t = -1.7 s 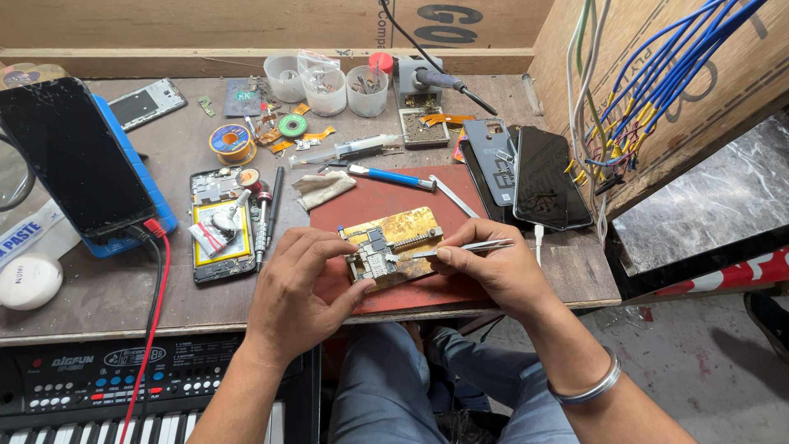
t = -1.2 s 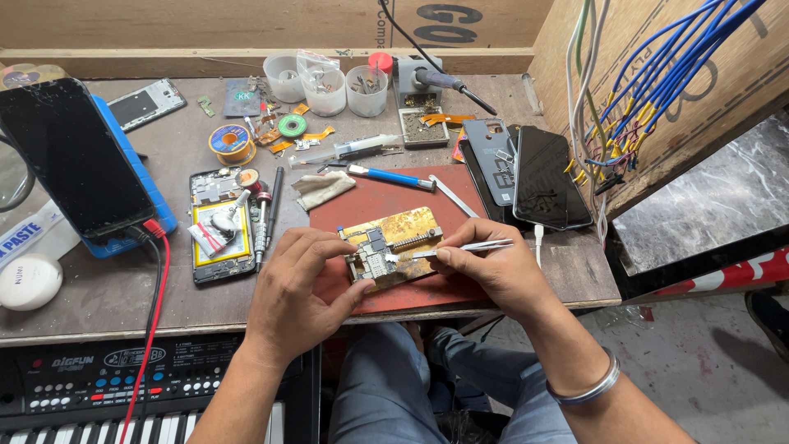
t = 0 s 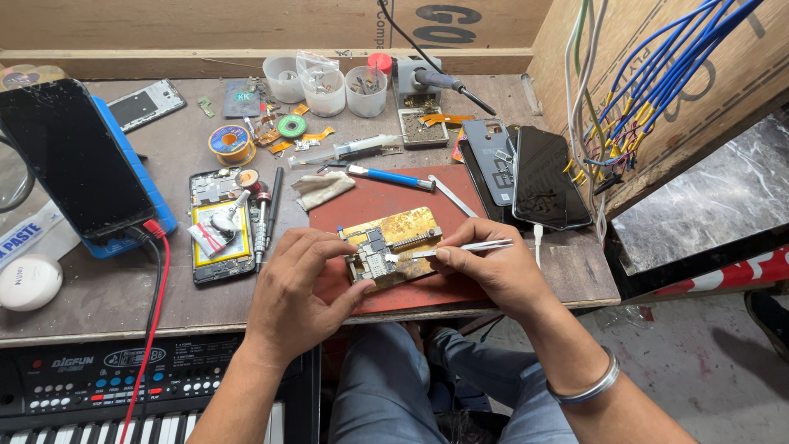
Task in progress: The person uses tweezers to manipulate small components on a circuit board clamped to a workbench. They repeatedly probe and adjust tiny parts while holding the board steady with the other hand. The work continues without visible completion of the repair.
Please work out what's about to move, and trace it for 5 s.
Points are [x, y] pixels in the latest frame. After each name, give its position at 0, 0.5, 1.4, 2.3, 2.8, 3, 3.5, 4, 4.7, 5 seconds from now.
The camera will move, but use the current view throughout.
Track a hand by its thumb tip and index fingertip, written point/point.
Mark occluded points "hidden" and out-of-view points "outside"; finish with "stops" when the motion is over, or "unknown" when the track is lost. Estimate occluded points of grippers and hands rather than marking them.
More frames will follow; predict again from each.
small metal-handled brush: [451, 250] [453, 250] [459, 241] [434, 289] [481, 265] [472, 246] [453, 225] [448, 251] [431, 237] [434, 238]
right hand: [444, 253]/[445, 252] [444, 251]/[445, 251] [457, 241]/[455, 242] [438, 303]/[433, 295] [458, 279]/[451, 268] [478, 248]/[470, 240] [464, 252]/[448, 229] [439, 261]/[428, 244] [420, 240]/[416, 225] [426, 243]/[419, 226]

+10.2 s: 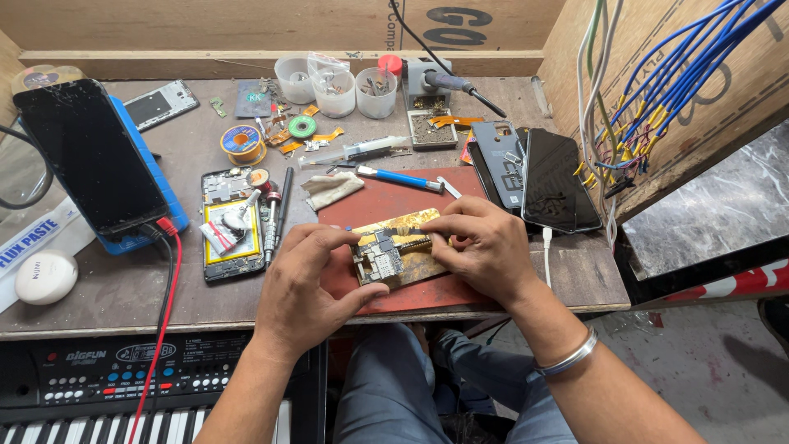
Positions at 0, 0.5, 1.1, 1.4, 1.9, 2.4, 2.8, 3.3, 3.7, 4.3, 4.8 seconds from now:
small metal-handled brush: [440, 233] [440, 233] [442, 232] [446, 229] [429, 262] [425, 267] [429, 264] [429, 264] [423, 269] [420, 260] [436, 245]
left hand: [382, 290]/[351, 239] [382, 289]/[350, 239] [382, 290]/[352, 238] [382, 289]/[352, 238] [373, 281]/[357, 252] [360, 282]/[352, 276] [354, 279]/[347, 275] [364, 279]/[349, 259] [366, 276]/[355, 269] [350, 267]/[344, 265] [341, 254]/[334, 241]
right hand: [432, 237]/[427, 225] [434, 236]/[427, 225] [435, 234]/[429, 223] [439, 233]/[431, 222] [421, 270]/[406, 254] [417, 274]/[401, 261] [422, 270]/[406, 255] [420, 271]/[406, 257] [420, 276]/[407, 261] [424, 265]/[411, 252] [428, 249]/[418, 236]

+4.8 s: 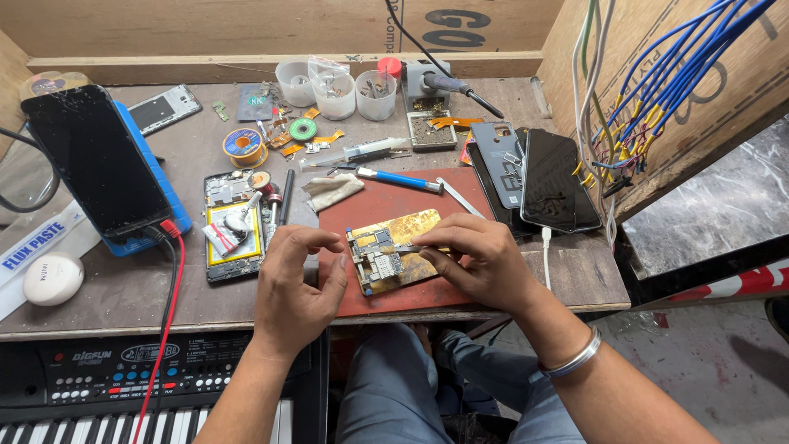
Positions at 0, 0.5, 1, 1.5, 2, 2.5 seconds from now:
small metal-handled brush: [434, 249] [440, 225] [439, 233] stops
right hand: [426, 253]/[416, 240] [440, 231]/[434, 216] [441, 239]/[433, 226] [436, 243]/[426, 226] [435, 245]/[424, 227] [425, 240]/[414, 222]

